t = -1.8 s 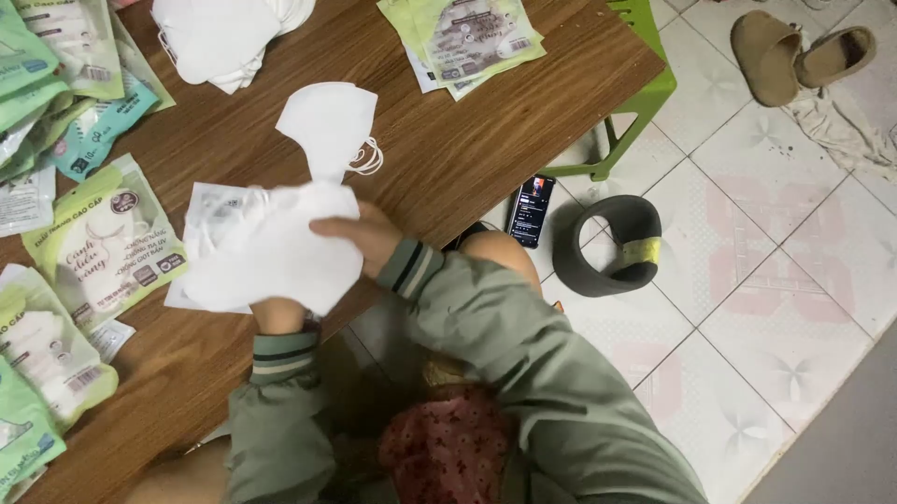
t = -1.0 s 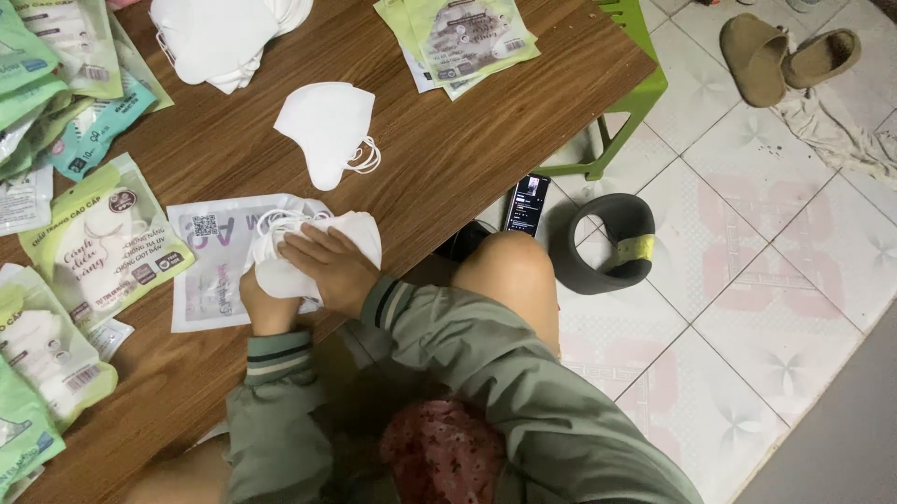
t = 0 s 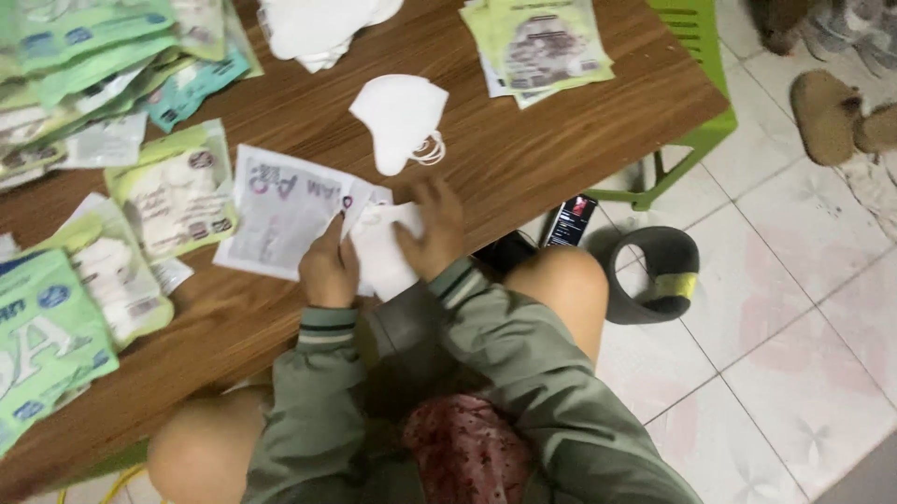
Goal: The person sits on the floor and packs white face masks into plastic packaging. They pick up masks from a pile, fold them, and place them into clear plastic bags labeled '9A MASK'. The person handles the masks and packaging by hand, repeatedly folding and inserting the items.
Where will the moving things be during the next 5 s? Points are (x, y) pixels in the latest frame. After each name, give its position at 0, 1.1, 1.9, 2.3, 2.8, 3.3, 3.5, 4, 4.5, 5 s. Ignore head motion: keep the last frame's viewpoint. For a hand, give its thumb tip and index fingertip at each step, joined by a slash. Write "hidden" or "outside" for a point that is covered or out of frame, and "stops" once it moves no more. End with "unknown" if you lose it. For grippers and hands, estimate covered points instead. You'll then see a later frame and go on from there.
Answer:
stack of white face masks: (384, 248) (331, 232) (285, 254) (307, 291) (218, 226) (150, 241) (122, 247) stops
clear 9A MASK plastic bag: (294, 217) (285, 239) (262, 253) (312, 289) (238, 207) (131, 232) (123, 235) stops
small bunch of white face masks: (399, 118) (399, 118) (399, 118) (399, 118) (394, 103) (399, 110) (380, 130) (366, 153) (364, 168) (348, 174)
left hand: (345, 239)/(339, 218) (387, 263)/(384, 222) (357, 265)/(337, 235) (264, 313)/(207, 270) (191, 237)/(142, 251) (143, 208)/(86, 189) (242, 191)/(214, 155) (300, 205)/(290, 188) (301, 208)/(297, 196) (302, 194)/(292, 182)
right hand: (396, 222)/(417, 179) (395, 218)/(426, 177) (381, 220)/(398, 187) (372, 269)/(354, 181) (347, 137)/(353, 94) (371, 158)/(382, 130) (364, 182)/(371, 160) (373, 179)/(386, 98) (375, 181)/(382, 146) (345, 169)/(340, 128)

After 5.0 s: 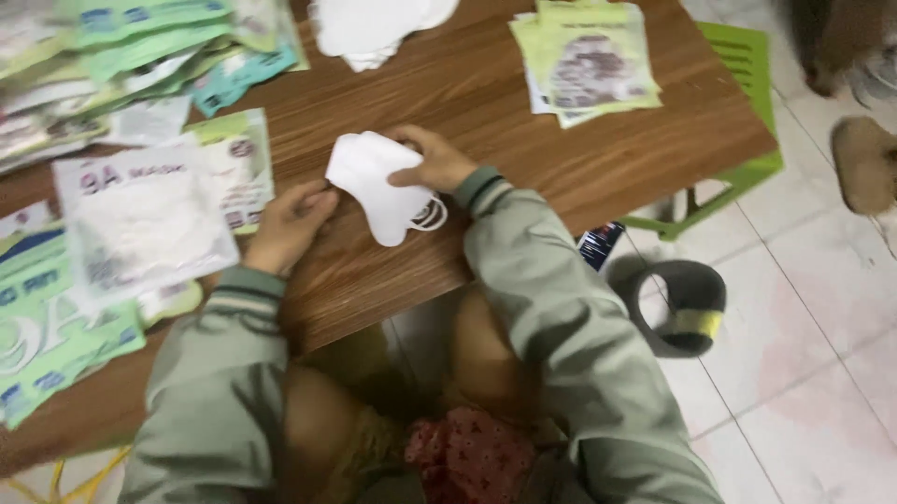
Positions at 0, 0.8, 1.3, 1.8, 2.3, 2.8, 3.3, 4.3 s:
small bunch of white face masks: (378, 179) (364, 193) (307, 193) (308, 196) (304, 192) (352, 212) (353, 210) (306, 190)
white folded face mask: hidden hidden (370, 228) (393, 216) (401, 191) (360, 205) (355, 205) hidden
white folded face mask: hidden hidden hidden hidden hidden (406, 228) (406, 228) (377, 195)
left hand: (334, 197)/(324, 184) (325, 175)/(309, 170) (269, 171)/(278, 164) (267, 179)/(279, 171) (273, 176)/(283, 173) (305, 180)/(319, 175) (309, 180)/(325, 177) (271, 176)/(281, 170)
right hand: (379, 176)/(378, 134) (386, 161)/(390, 155) (361, 207)/(353, 160) (390, 200)/(387, 181) (402, 155)/(401, 137) (360, 171)/(364, 161) (355, 172)/(361, 161) (394, 175)/(402, 168)

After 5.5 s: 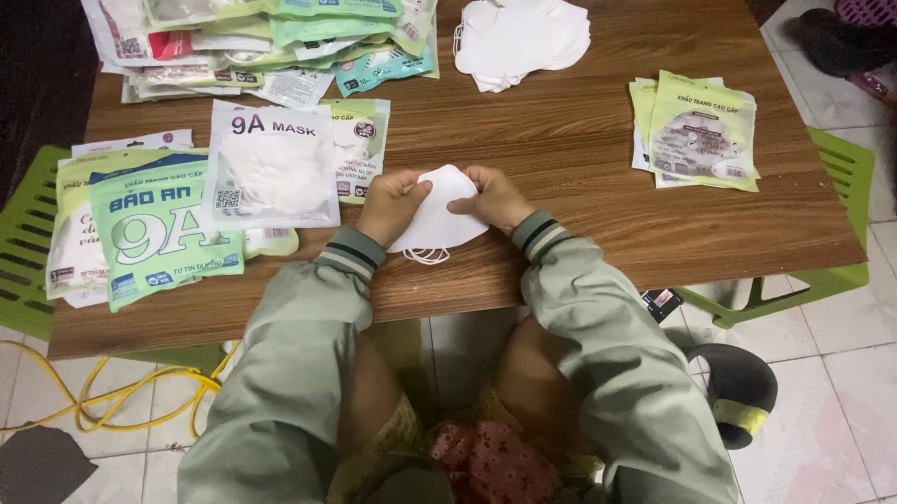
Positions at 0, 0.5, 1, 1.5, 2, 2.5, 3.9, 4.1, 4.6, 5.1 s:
small bunch of white face masks: (439, 209) (439, 211) (431, 218) (433, 210) (435, 209) (432, 209) (414, 190) (416, 190) (419, 193) (419, 197)
loose pile of white face masks: (519, 42) (519, 42) (519, 42) (519, 42) (512, 51) (523, 187) (498, 190) (498, 190) (517, 180) (522, 171)
left hand: (427, 177)/(433, 171) (431, 194)/(444, 182) (421, 204)/(438, 202) (426, 197)/(440, 193) (423, 197)/(437, 189) (417, 200)/(433, 193) (382, 157)/(391, 161) (385, 157)/(393, 165) (396, 166)/(403, 168) (396, 168)/(404, 172)
right hand: (444, 206)/(450, 188) (445, 193)/(454, 181) (517, 113)/(532, 121) (505, 50)/(526, 74) (509, 63)/(522, 75) (551, 174)/(560, 172) (486, 174)/(494, 157) (513, 183)/(531, 151) (534, 222)/(512, 172) (577, 159)/(562, 135)

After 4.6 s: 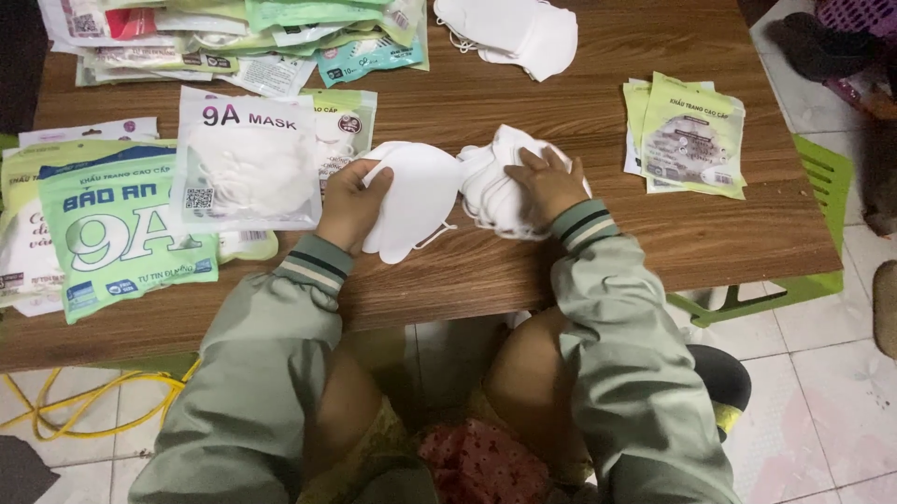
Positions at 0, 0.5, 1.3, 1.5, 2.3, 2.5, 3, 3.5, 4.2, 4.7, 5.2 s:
small bunch of white face masks: (413, 195) (414, 198) (417, 196) (418, 197) (387, 186) (400, 194) (410, 209) (411, 205) (415, 208) (405, 194) (415, 202)
white folded face mask: hidden hidden hidden (537, 160) (510, 117) (445, 183) (407, 207) hidden hidden hidden hidden
white folded face mask: hidden hidden hidden hidden hidden hidden hidden hidden (519, 167) (526, 145) (425, 198)
left hand: (390, 166)/(397, 167) (390, 167)/(397, 171) (394, 170)/(400, 177) (396, 169)/(401, 176) (367, 162)/(363, 173) (371, 162)/(369, 171) (395, 177)/(395, 182) (387, 175)/(378, 196) (396, 188)/(406, 180) (395, 176)/(399, 169) (403, 172)/(406, 174)
right hand: (530, 224)/(508, 172) (575, 160)/(561, 135) (541, 162)/(594, 122) (539, 160)/(585, 118) (533, 124)/(539, 89) (483, 143)/(477, 136) (431, 173)/(429, 162) (535, 141)/(547, 125) (533, 167)/(576, 139) (561, 122)/(567, 119) (454, 160)/(455, 156)

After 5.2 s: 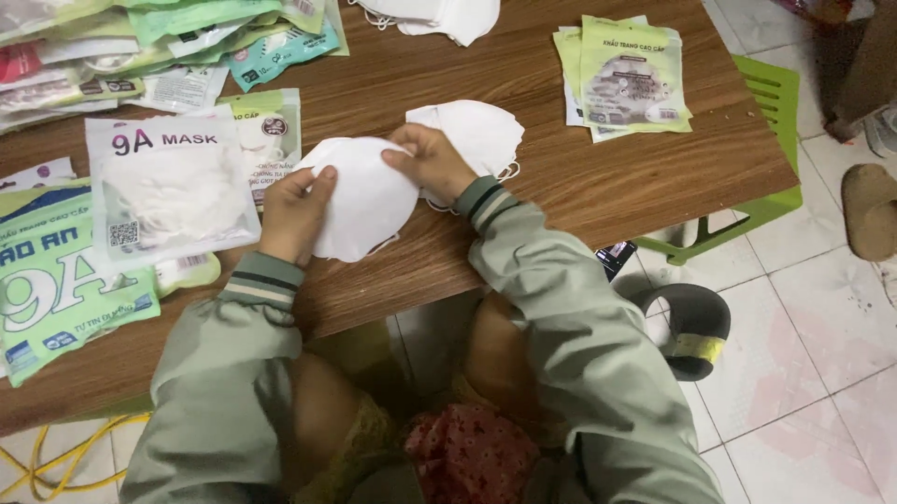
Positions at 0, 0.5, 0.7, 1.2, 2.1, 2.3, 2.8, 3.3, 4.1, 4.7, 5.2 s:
small bunch of white face masks: (350, 199) (351, 192) (352, 192) (353, 196) (349, 195) (348, 199) (353, 207) (369, 209) stops
white folded face mask: hidden (456, 142) (456, 142) (456, 142) (445, 120) (421, 152) (384, 208) (377, 207) hidden hidden hidden
left hand: (331, 170)/(336, 172) (321, 169)/(311, 200) (324, 168)/(328, 177) (328, 171)/(332, 178) (321, 171)/(333, 185) (324, 171)/(336, 185) (327, 173)/(336, 180) (341, 169)/(357, 183) (337, 175)/(343, 179) stops
right hand: (381, 148)/(383, 144) (464, 136)/(508, 100) (463, 137)/(504, 107) (463, 144)/(503, 107) (466, 97)/(475, 98) (428, 133)/(433, 129) (392, 174)/(398, 170) (382, 174)/(390, 177) (459, 153)/(494, 118) stops

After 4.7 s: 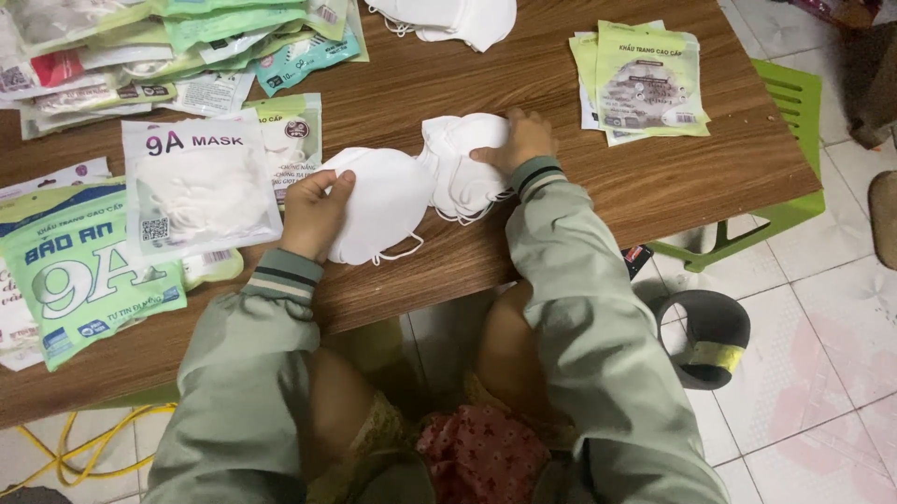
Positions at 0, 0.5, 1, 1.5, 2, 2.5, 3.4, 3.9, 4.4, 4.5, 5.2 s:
small bunch of white face masks: (376, 202) (375, 202) (375, 202) (373, 200) (371, 197) (353, 194) (375, 212) (364, 200) (363, 206) (362, 207) (354, 206)
white folded face mask: hidden hidden (465, 157) (460, 157) (456, 143) (452, 120) (379, 208) hidden hidden hidden hidden
white folded face mask: hidden hidden hidden hidden hidden hidden hidden (452, 154) (452, 154) (452, 154) (427, 169)
left hand: (350, 173)/(356, 177) (349, 173)/(355, 177) (349, 173)/(355, 177) (348, 172)/(352, 177) (337, 170)/(347, 183) (324, 167)/(336, 180) (366, 177)/(362, 173) (338, 175)/(331, 147) (344, 180)/(349, 169) (345, 180)/(348, 169) (329, 154)/(337, 165)
right hand: (470, 153)/(511, 115) (471, 154)/(508, 120) (474, 150)/(503, 120) (466, 129)/(477, 116) (453, 115)/(464, 101) (483, 86)/(494, 83) (375, 180)/(384, 153) (458, 146)/(485, 108) (459, 151)/(494, 112) (458, 153)/(492, 117) (445, 126)/(448, 114)

